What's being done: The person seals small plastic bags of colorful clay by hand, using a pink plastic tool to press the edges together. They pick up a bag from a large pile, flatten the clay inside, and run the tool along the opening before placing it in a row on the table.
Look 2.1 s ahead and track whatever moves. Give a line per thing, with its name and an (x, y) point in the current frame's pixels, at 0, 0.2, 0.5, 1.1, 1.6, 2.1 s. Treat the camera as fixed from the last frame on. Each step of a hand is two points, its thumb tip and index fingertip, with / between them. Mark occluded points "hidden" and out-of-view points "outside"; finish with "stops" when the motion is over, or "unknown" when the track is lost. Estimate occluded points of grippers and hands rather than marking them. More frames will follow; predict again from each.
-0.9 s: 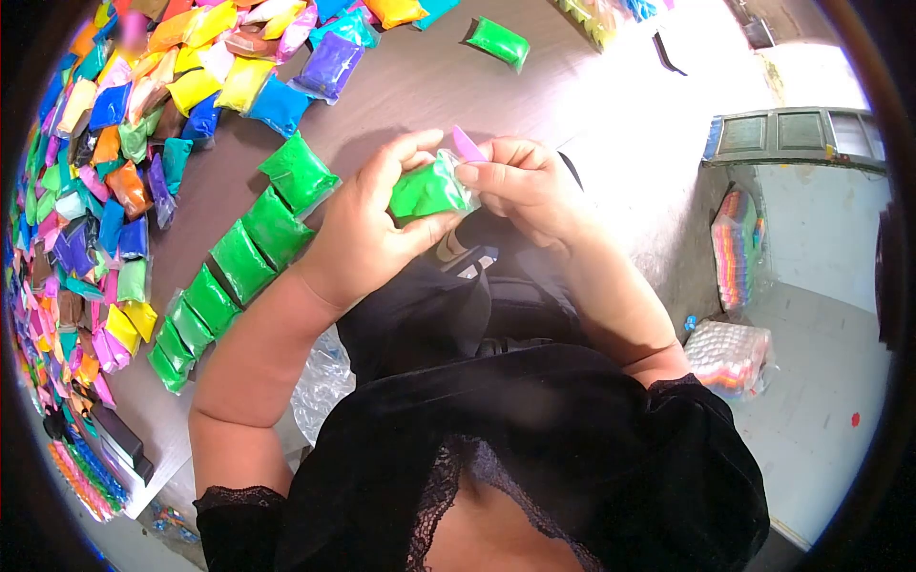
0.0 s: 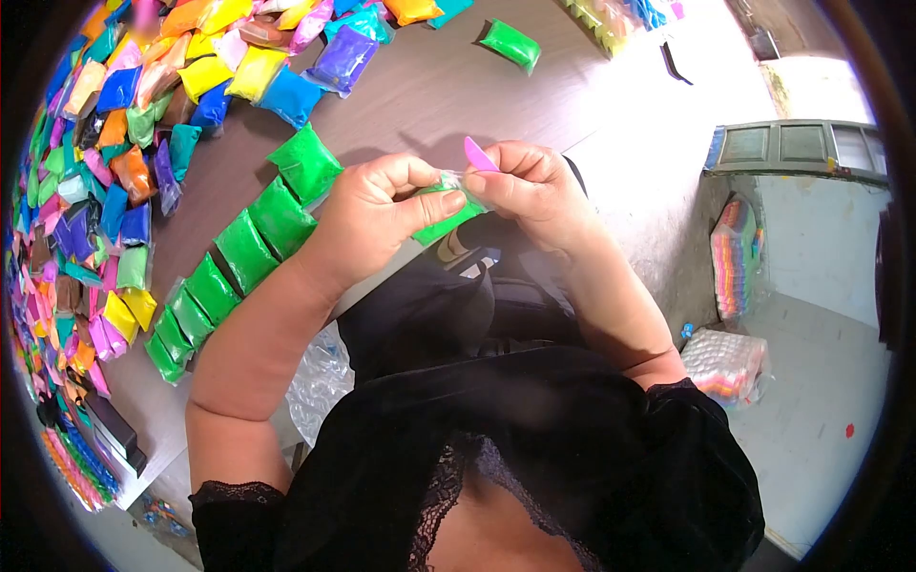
small bag of green clay: (445, 209) (443, 205) (461, 163) (460, 151) stops
pink plastic tool: (483, 152) (483, 154) (480, 118) (474, 151) (463, 147) (467, 118)
left hand: (451, 199)/(449, 191) (436, 179)/(448, 171) (442, 201)/(457, 161) (444, 223)/(472, 180) (445, 226)/(466, 181) (444, 228)/(465, 181)

